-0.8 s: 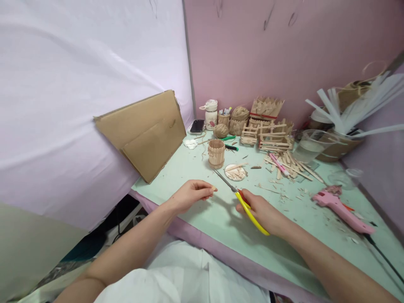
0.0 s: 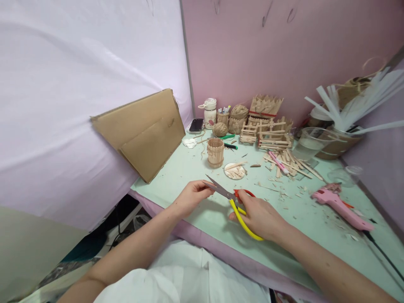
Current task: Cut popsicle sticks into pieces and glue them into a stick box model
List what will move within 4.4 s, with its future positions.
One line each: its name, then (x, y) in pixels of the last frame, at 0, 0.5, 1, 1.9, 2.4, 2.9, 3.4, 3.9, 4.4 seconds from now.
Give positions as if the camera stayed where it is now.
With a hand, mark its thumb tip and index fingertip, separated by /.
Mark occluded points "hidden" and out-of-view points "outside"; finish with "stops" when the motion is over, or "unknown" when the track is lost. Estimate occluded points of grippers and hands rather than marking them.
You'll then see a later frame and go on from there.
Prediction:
scissors with yellow and red handles: (232, 198) (232, 200) (237, 191) (232, 196) (232, 196) (233, 197) (235, 193) (232, 196) (233, 198)
right hand: (230, 214)/(238, 204) (233, 211)/(240, 208) (236, 203)/(245, 205) (231, 207)/(239, 200) (231, 209)/(238, 202) (236, 208)/(239, 206) (234, 206)/(242, 205) (231, 210)/(240, 201) (233, 209)/(239, 202)

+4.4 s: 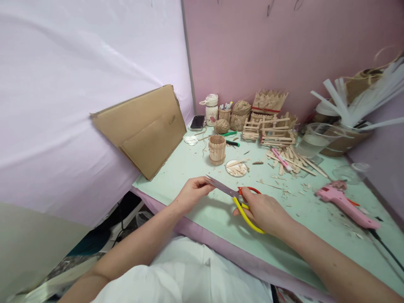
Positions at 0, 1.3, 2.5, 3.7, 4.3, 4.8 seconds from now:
scissors with yellow and red handles: (235, 195) (237, 191) (234, 195) (234, 193) (240, 188) (234, 192)
right hand: (235, 206)/(241, 199) (234, 202)/(244, 200) (235, 207)/(240, 200) (234, 207)/(240, 196) (240, 199)/(246, 201) (235, 204)/(242, 198)

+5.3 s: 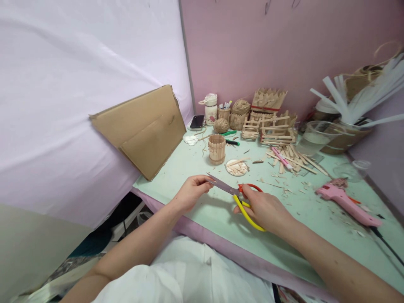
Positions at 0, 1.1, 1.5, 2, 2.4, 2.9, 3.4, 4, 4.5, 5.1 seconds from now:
scissors with yellow and red handles: (235, 193) (243, 182) (261, 175) (248, 176) (237, 187) (236, 188) (237, 189) (236, 190) (241, 184) (240, 186)
small cut popsicle stick piece: (211, 181) (215, 181) (237, 194) (232, 187) (216, 179) stops
left hand: (214, 185)/(217, 183) (216, 182)/(218, 182) (239, 196)/(239, 196) (235, 188)/(234, 188) (216, 181)/(220, 177) (216, 184)/(220, 178) (216, 184)/(220, 180) (216, 183)/(220, 180) (220, 181)/(221, 181) (219, 179)/(218, 180)
right hand: (234, 205)/(242, 198) (239, 192)/(249, 196) (239, 191)/(250, 190) (239, 191)/(252, 190) (237, 198)/(245, 192) (237, 198)/(245, 193) (236, 199)/(245, 194) (236, 199)/(244, 195) (240, 194)/(249, 195) (236, 197)/(248, 196)

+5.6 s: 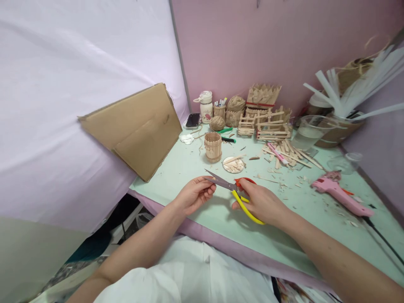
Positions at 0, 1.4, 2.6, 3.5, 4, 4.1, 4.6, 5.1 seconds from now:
scissors with yellow and red handles: (234, 188) (233, 196) (234, 197) (261, 165) (266, 171) (267, 169) (266, 166) (265, 165)
small cut popsicle stick piece: (213, 181) (211, 188) (212, 187) (236, 184) (242, 182) stops
left hand: (214, 183)/(214, 181) (213, 191)/(214, 189) (214, 191)/(214, 191) (241, 183)/(234, 179) (248, 183)/(243, 184) (247, 181)/(241, 181) (242, 180)/(240, 180) (244, 183)/(243, 182)
right hand: (232, 200)/(240, 194) (240, 210)/(239, 202) (239, 207)/(242, 207) (241, 183)/(254, 181) (243, 180)/(255, 178) (244, 178)/(256, 178) (244, 176)/(255, 177) (244, 178)/(254, 176)

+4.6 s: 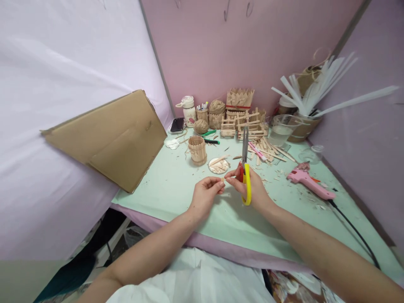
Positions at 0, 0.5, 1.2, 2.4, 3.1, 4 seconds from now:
scissors with yellow and red handles: (245, 165) (244, 164) (234, 172) (223, 179) stops
small cut popsicle stick piece: (223, 180) (225, 180) (214, 161) (212, 165) (212, 167) (215, 169)
left hand: (225, 181)/(223, 181) (227, 183)/(227, 183) (216, 161)/(215, 165) (214, 168)/(214, 171) (215, 168)/(214, 171) (217, 170)/(215, 172)
right hand: (226, 177)/(237, 176) (227, 179)/(236, 175) (229, 183)/(238, 188) (215, 188)/(228, 197) (212, 183)/(227, 195) (213, 187)/(230, 197)

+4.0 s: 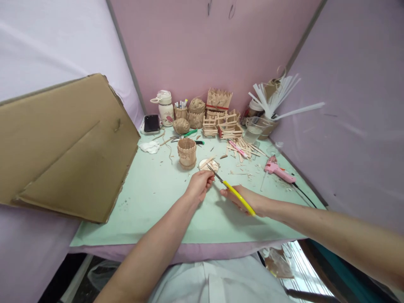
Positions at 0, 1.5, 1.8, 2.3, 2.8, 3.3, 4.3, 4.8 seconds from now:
small cut popsicle stick piece: (212, 173) (216, 173) (227, 184) (226, 187) (215, 177) (207, 174) (208, 173) (200, 168)
left hand: (215, 174)/(213, 176) (220, 176)/(217, 180) (228, 186)/(227, 191) (228, 187)/(226, 193) (217, 179)/(216, 183) (211, 173)/(207, 176) (209, 175)/(210, 176) (202, 170)/(200, 171)
right hand: (218, 193)/(234, 199) (240, 191)/(242, 187) (236, 198)/(229, 191) (218, 157)/(219, 158) (221, 152)/(219, 156) (220, 159)/(217, 161) (210, 171)/(207, 173) (231, 192)/(233, 184)

